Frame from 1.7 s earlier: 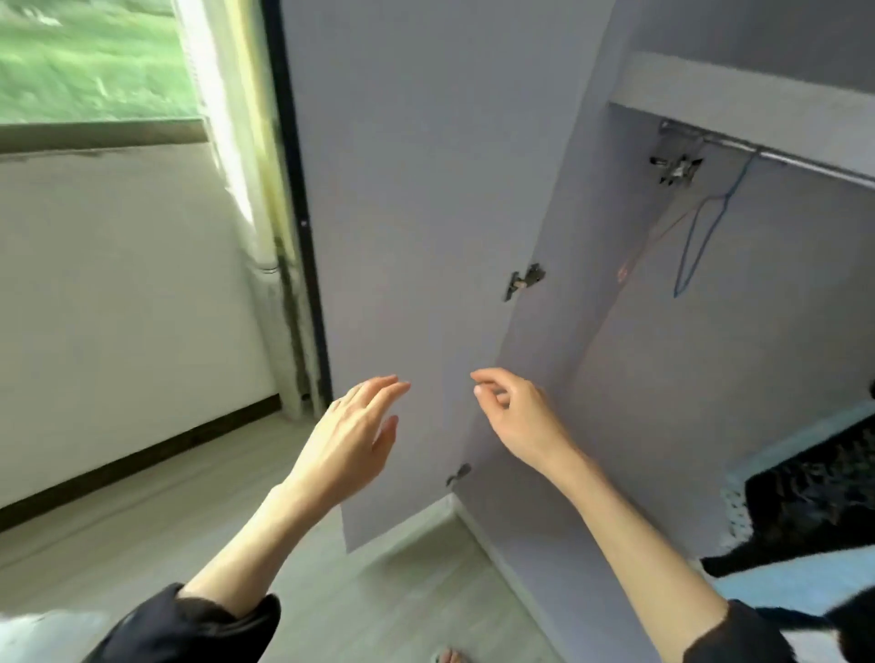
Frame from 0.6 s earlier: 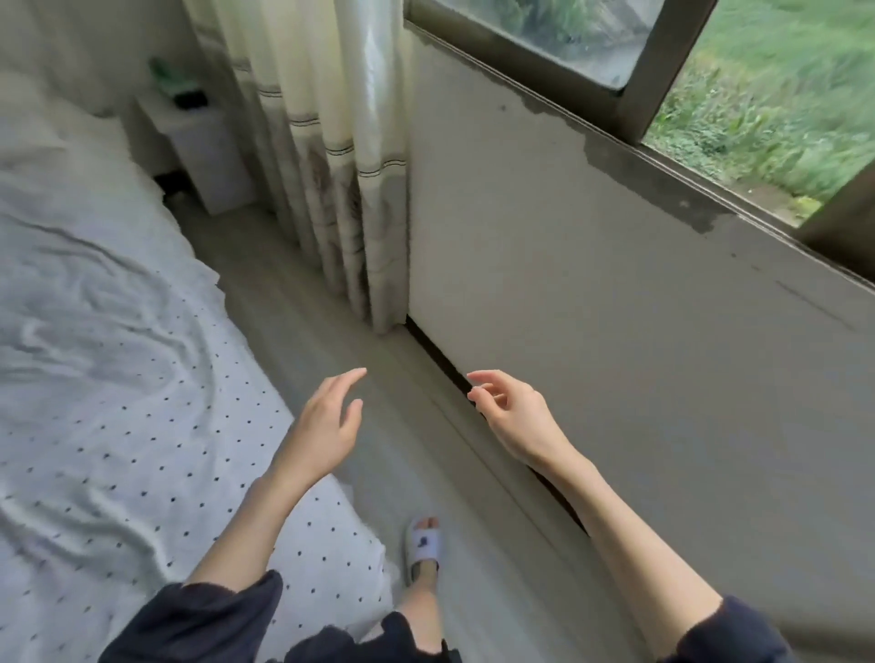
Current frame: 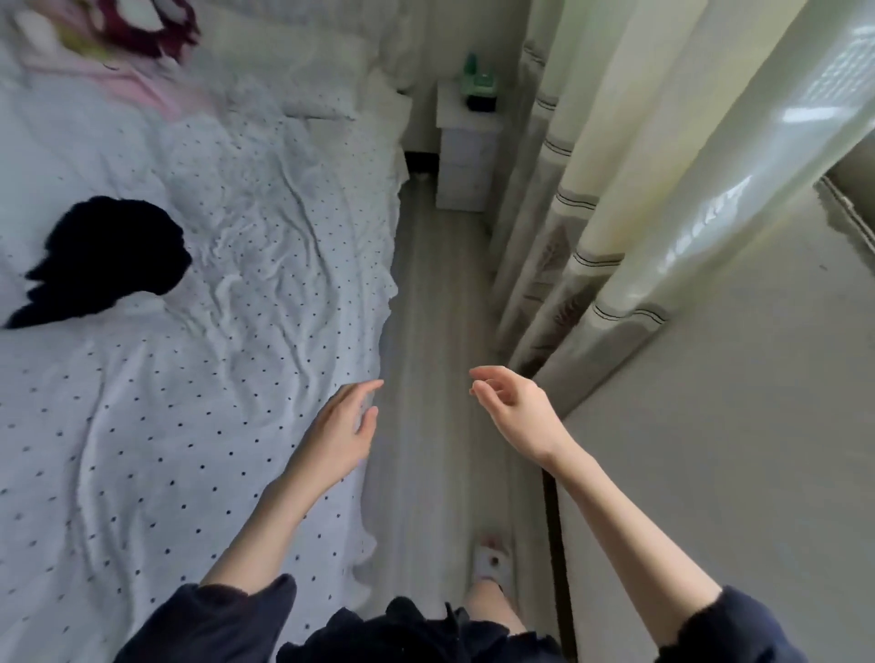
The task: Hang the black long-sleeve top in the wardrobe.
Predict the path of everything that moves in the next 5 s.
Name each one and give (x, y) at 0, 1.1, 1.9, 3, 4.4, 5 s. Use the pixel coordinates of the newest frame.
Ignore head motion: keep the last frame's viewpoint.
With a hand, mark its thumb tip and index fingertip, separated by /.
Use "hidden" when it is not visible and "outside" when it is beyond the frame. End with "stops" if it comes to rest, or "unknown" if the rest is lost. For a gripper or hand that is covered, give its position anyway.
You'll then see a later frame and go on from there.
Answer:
black long-sleeve top: (85, 284) (85, 284) (138, 277) (208, 252) (244, 270) (244, 264)
left hand: (374, 405)/(383, 377) (208, 205)/(197, 201) (187, 267)/(186, 271) (272, 233)/(274, 242) (245, 285)/(230, 286) (212, 318)/(211, 322)
right hand: (474, 384)/(467, 377) (231, 151)/(225, 159) (225, 231)/(216, 236) (271, 213)/(269, 213) (196, 286)/(191, 289) (191, 264)/(186, 269)

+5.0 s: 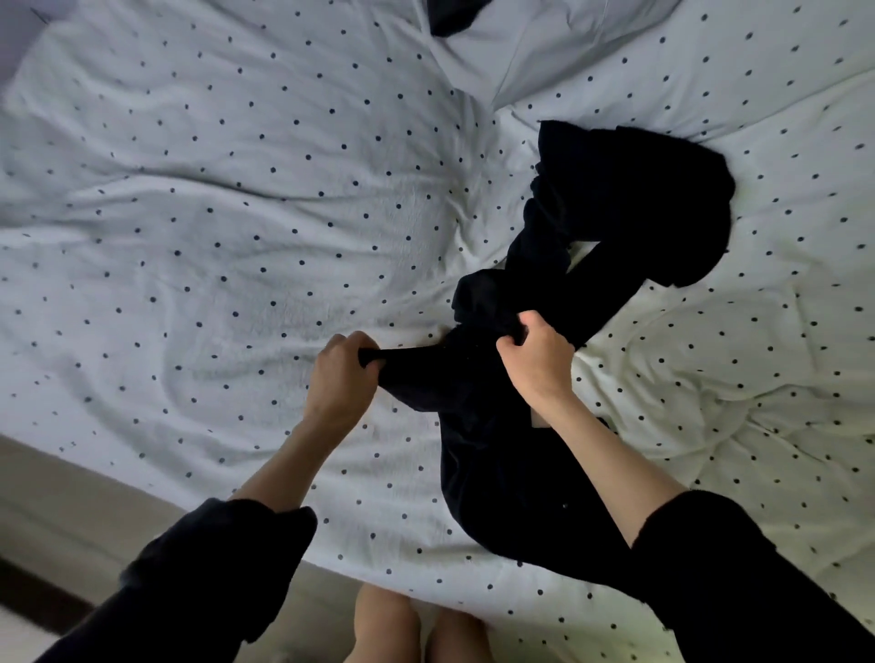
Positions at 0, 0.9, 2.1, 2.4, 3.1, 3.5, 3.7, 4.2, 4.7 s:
black long-sleeve top: (499, 417) hidden hidden outside outside outside outside outside outside

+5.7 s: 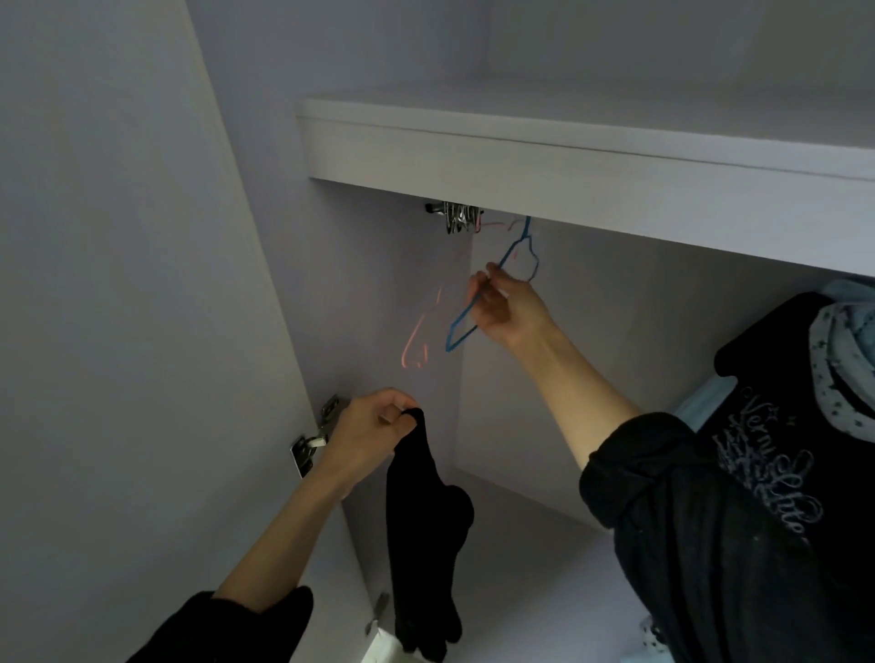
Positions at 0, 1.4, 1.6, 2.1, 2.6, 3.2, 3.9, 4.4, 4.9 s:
black long-sleeve top: (424, 526) (541, 606) (540, 598) (503, 573) (538, 573) (582, 574) (555, 561) (616, 570) (623, 572)
blue wire hanger: (499, 280) (669, 488) (639, 501) (635, 526) (645, 513) (651, 447) (596, 446) (648, 450) (672, 454)
left hand: (410, 416)/(420, 411) (510, 456)/(521, 453) (498, 452)/(505, 451) (508, 436)/(516, 439) (600, 450)/(597, 441) (580, 393)/(585, 388) (523, 399)/(530, 393) (563, 393)/(569, 390) (582, 389)/(589, 382)
right hand: (482, 274)/(484, 272) (676, 442)/(665, 456) (677, 485)/(651, 499) (661, 487)/(649, 512) (643, 454)/(641, 493) (575, 600)/(577, 547) (683, 491)/(701, 494) (681, 462)/(704, 472) (662, 417)/(653, 403)

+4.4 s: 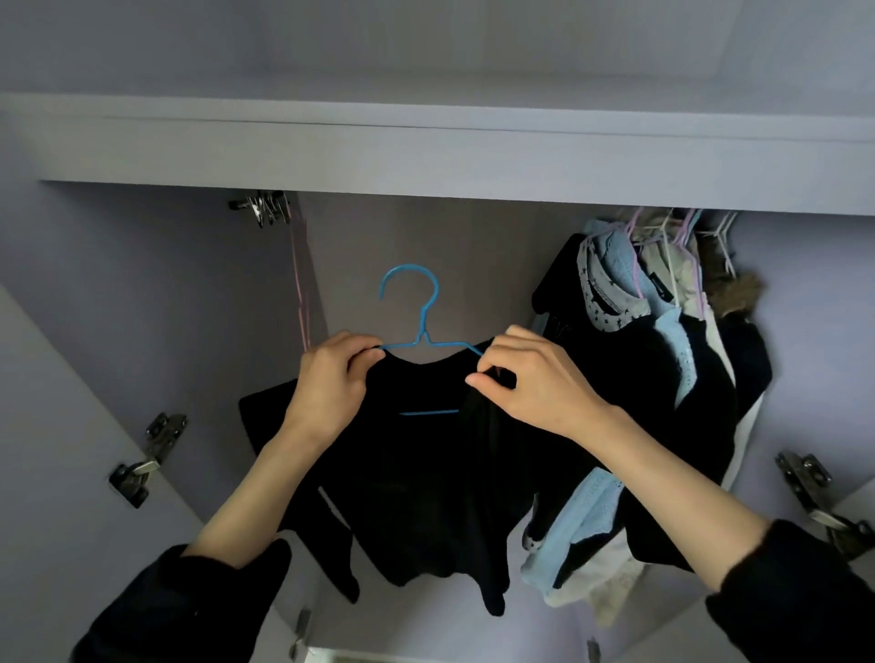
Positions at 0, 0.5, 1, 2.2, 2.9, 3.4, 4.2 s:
black long-sleeve top: (417, 472) (419, 471) (424, 483) (552, 474) (586, 382) (592, 383) (594, 491)
blue wire hanger: (424, 369) (438, 366) (462, 366) (570, 345) (624, 259) (643, 255) (639, 324)
left hand: (370, 347)/(378, 343) (385, 339)/(392, 332) (363, 360)/(368, 355) (455, 272)/(514, 192) (450, 262)/(510, 166) (448, 262)/(507, 166) (219, 634)/(208, 563)
right hand: (466, 376)/(485, 380) (445, 344)/(440, 335) (469, 336)/(491, 356) (565, 367)/(553, 336) (616, 254)/(614, 225) (635, 276)/(630, 258) (342, 539)/(342, 492)

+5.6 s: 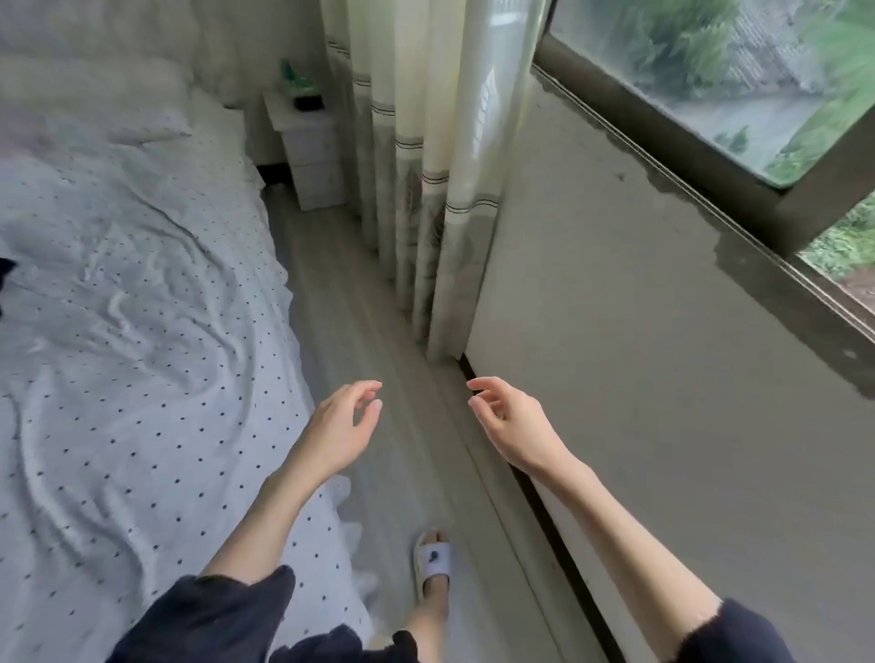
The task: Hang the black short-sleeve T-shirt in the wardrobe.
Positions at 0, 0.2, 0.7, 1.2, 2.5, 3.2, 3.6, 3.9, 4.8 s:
black short-sleeve T-shirt with gold lettering: (6, 273) (6, 273) (6, 273) (6, 273) outside (34, 292) (31, 282) (25, 277) outside
left hand: (376, 399)/(382, 383) (362, 308)/(364, 297) (293, 202)/(289, 199) (175, 179)/(167, 182) (1, 313)/(4, 316) (76, 284)/(47, 294) (92, 280)/(84, 287) (99, 280)/(99, 278) outside
right hand: (472, 396)/(464, 384) (439, 285)/(430, 281) (330, 154)/(320, 156) (196, 130)/(185, 138) (48, 255)/(28, 260) (41, 267)/(2, 272) (58, 265)/(52, 277) (71, 278)/(66, 292) outside

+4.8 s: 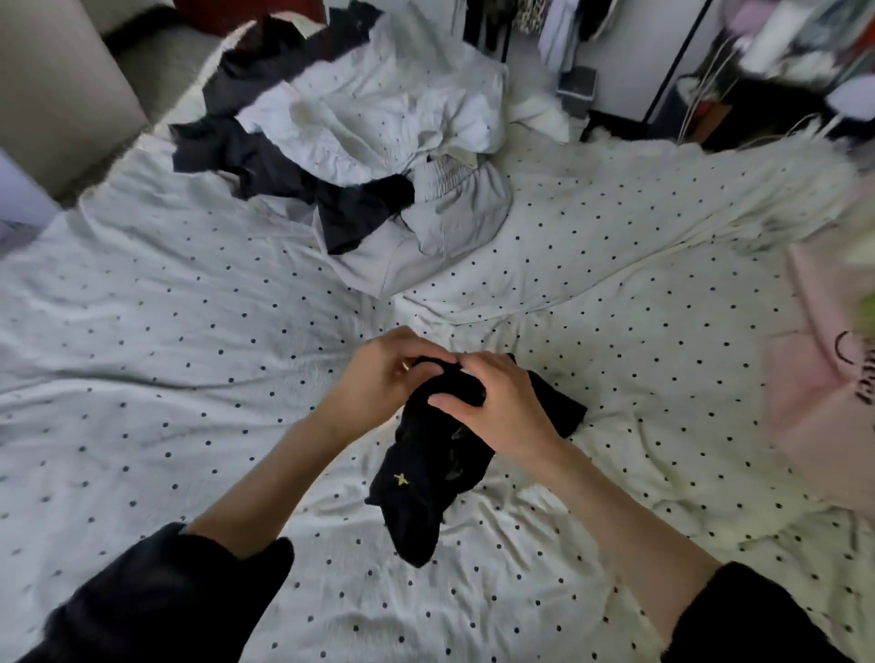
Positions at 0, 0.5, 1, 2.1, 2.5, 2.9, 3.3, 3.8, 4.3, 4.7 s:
black short-sleeve T-shirt with gold lettering: (444, 444) hidden hidden hidden outside outside outside outside outside outside
left hand: (433, 365)/(454, 356) outside unknown
right hand: (428, 396)/(446, 369) outside unknown

